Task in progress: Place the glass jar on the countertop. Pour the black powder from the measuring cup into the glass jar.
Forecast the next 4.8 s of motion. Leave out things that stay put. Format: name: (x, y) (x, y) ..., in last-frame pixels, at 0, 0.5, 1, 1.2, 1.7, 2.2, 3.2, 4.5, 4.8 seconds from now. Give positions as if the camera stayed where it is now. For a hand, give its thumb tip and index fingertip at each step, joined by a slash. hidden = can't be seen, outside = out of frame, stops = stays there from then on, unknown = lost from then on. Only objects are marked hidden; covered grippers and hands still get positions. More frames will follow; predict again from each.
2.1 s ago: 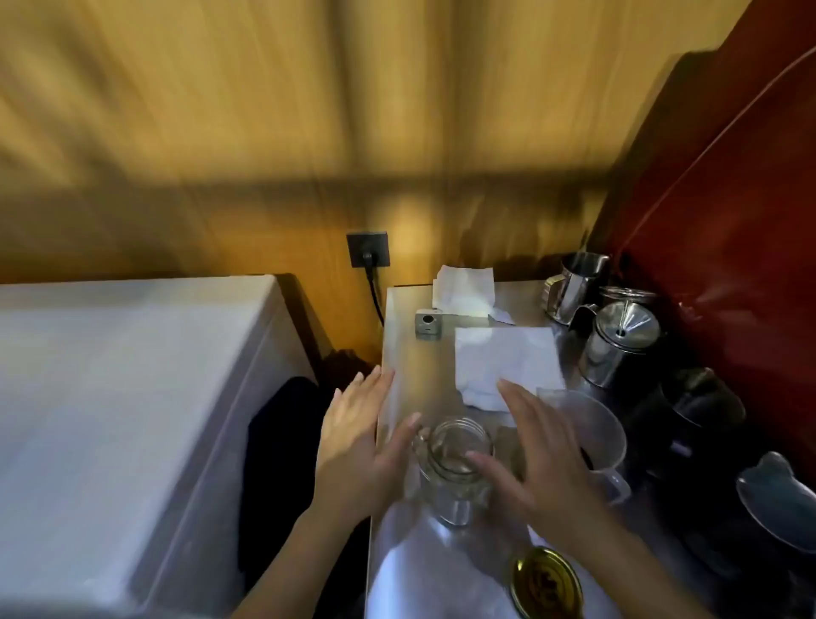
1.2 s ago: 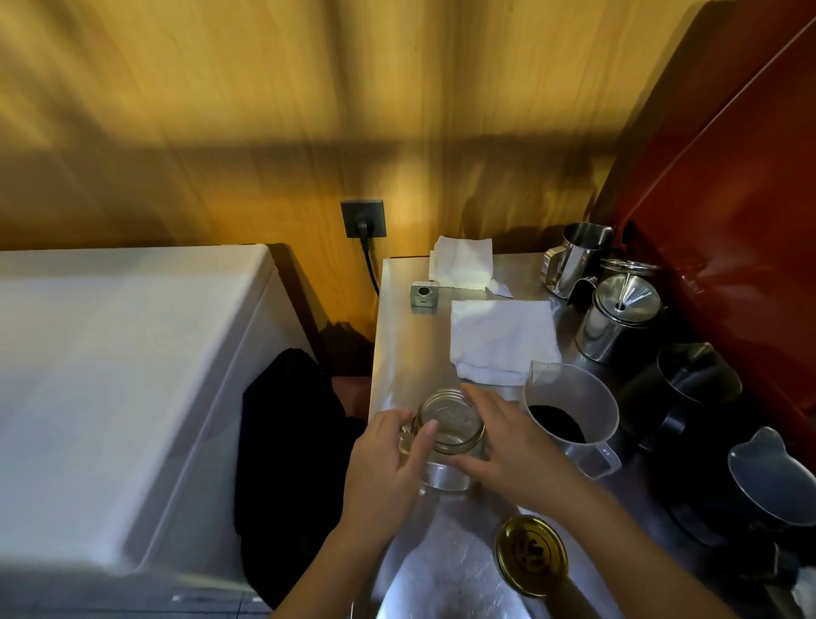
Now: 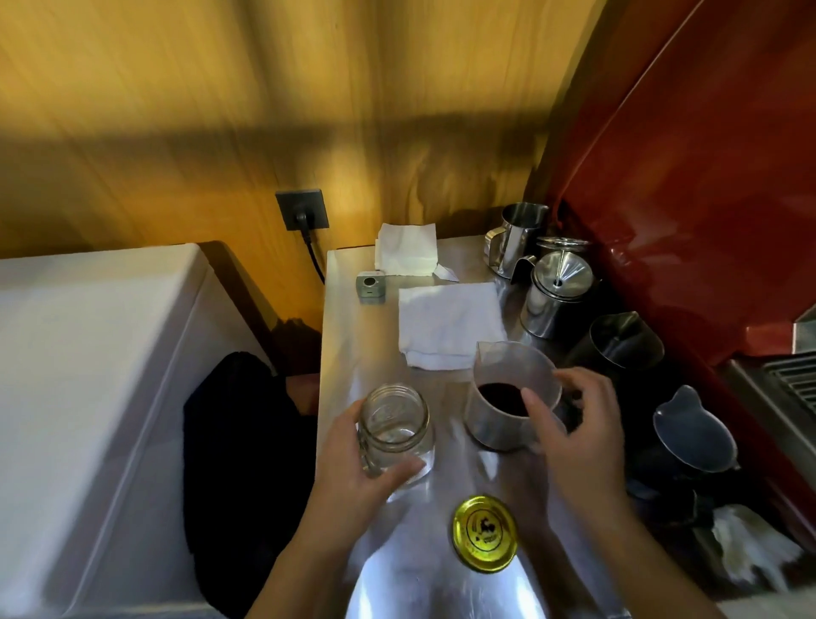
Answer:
clear glass jar: (396, 434) (402, 428) (400, 425) (398, 425) (399, 425) (408, 423) (408, 422) (400, 428) (400, 429)
translucent plastic measuring cup: (510, 397) (511, 398) (497, 406) (504, 397) (497, 358) (468, 355) (435, 340) (418, 343) (415, 345)
left hand: (427, 463)/(382, 399) (423, 451)/(392, 396) (420, 446)/(385, 388) (424, 449)/(388, 390) (426, 470)/(389, 394) (430, 465)/(390, 389) (432, 462)/(390, 387) stops
right hand: (526, 390)/(547, 372) (543, 429)/(537, 430) (536, 396)/(533, 388) (543, 385)/(543, 373) (534, 335)/(534, 323) (482, 324)/(480, 307) (412, 328)/(416, 314) (407, 362)/(407, 346) (400, 365)/(405, 352)

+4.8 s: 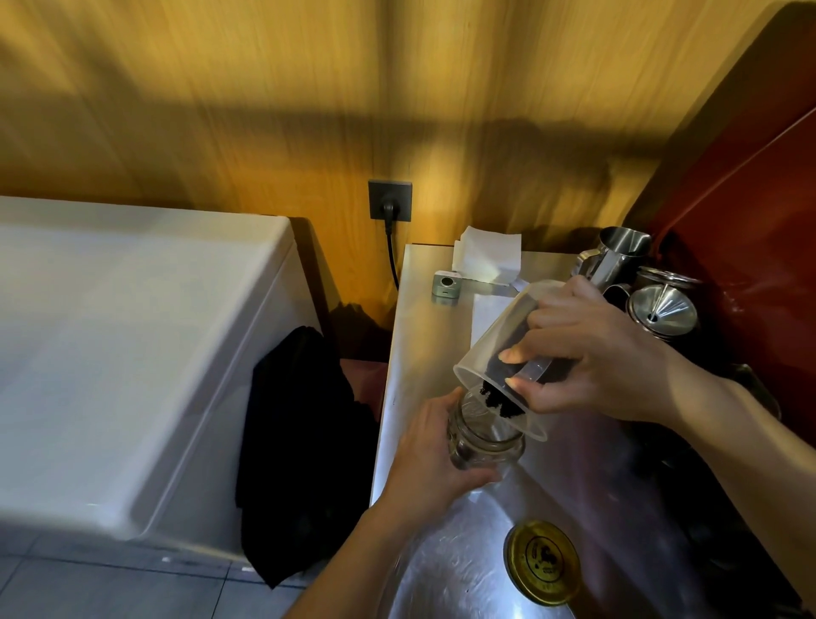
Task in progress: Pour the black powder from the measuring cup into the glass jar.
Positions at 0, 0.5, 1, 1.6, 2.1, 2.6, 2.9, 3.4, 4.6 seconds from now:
translucent plastic measuring cup: (528, 356) (521, 353) (521, 349) (518, 351) (515, 349) (514, 347) (514, 351) (516, 346) (521, 347)
right hand: (509, 374)/(512, 361) (501, 377)/(510, 367) (496, 373)/(509, 367) (500, 378)/(511, 369) (494, 376)/(509, 372) (497, 375)/(507, 368) (496, 378)/(506, 372) (503, 380)/(511, 374) (503, 384)/(515, 381)

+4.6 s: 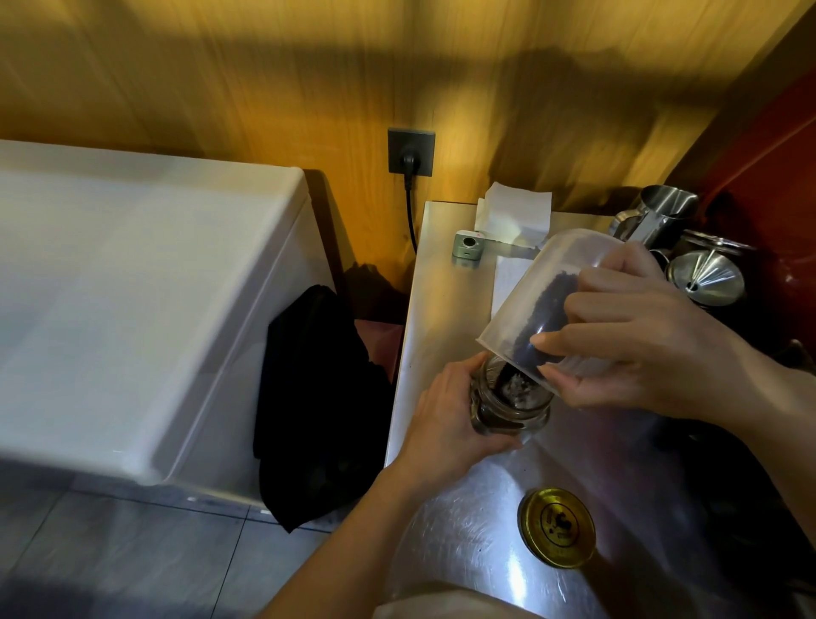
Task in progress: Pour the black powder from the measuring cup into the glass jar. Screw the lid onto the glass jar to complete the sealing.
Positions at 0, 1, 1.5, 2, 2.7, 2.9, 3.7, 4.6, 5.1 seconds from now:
translucent plastic measuring cup: (558, 313) (537, 320) (539, 315) (536, 320) (555, 330) (558, 332) (622, 323) (642, 397) (640, 411)
right hand: (536, 352)/(549, 348) (534, 357)/(542, 355) (533, 353)/(539, 349) (535, 355)/(547, 355) (544, 375)/(551, 372) (546, 381)/(556, 378) (581, 365)/(579, 356) (684, 412)/(675, 427) (676, 427)/(688, 420)

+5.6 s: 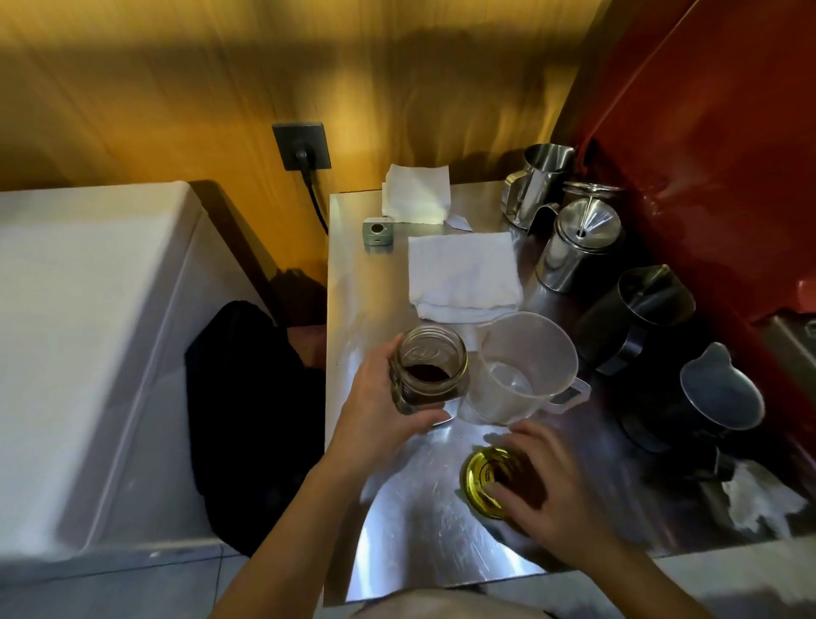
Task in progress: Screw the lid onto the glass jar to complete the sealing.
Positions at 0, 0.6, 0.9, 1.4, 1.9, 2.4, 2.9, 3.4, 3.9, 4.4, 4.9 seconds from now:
clear glass jar: (430, 373) (428, 373) (422, 373) (423, 385) (424, 392) (430, 396) (434, 393) (439, 395) (437, 399) (434, 396) (431, 396)
gold metal jar lid: (495, 481) (488, 473) (480, 375) (440, 353) (432, 364) (437, 368) (440, 364) (446, 361) (441, 373) stops
left hand: (449, 417)/(407, 341) (451, 419)/(411, 343) (455, 416)/(415, 338) (450, 429)/(419, 340) (449, 424)/(413, 344) (452, 429)/(423, 348) (456, 428)/(424, 346) (462, 423)/(424, 340) (460, 423)/(423, 345) stops
right hand: (482, 482)/(494, 438) (468, 513)/(479, 425) (454, 413)/(481, 340) (432, 392)/(412, 317) (439, 393)/(390, 340) (450, 395)/(402, 335) (443, 407)/(425, 329) (467, 380)/(394, 340) (463, 379)/(384, 363) (436, 414)/(395, 333) (426, 396)/(401, 337)

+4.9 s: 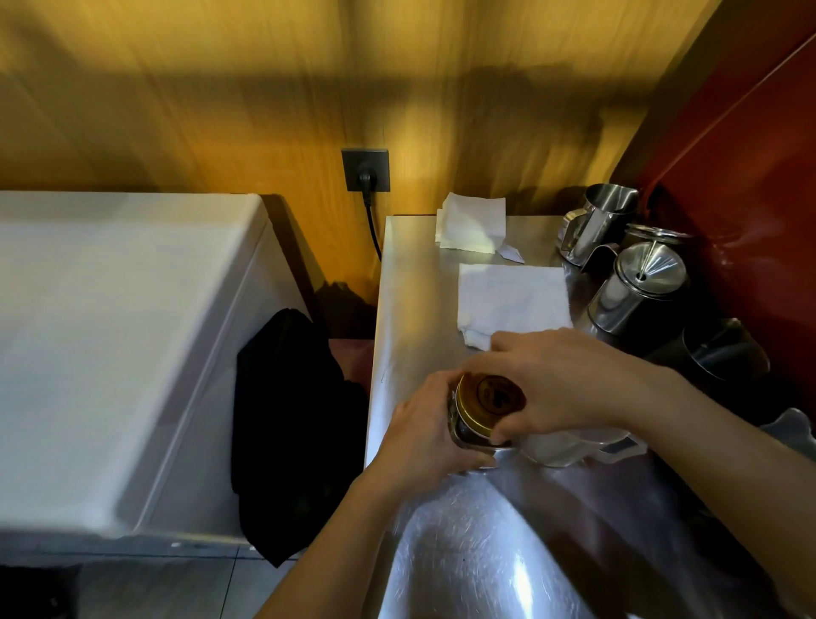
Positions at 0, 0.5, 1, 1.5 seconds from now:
left hand: (504, 460)/(476, 376) (495, 460)/(481, 383) (495, 458)/(472, 378) (490, 482)/(470, 364)
right hand: (479, 426)/(456, 364) (468, 442)/(459, 387) (449, 432)/(452, 385) (450, 436)/(449, 369)

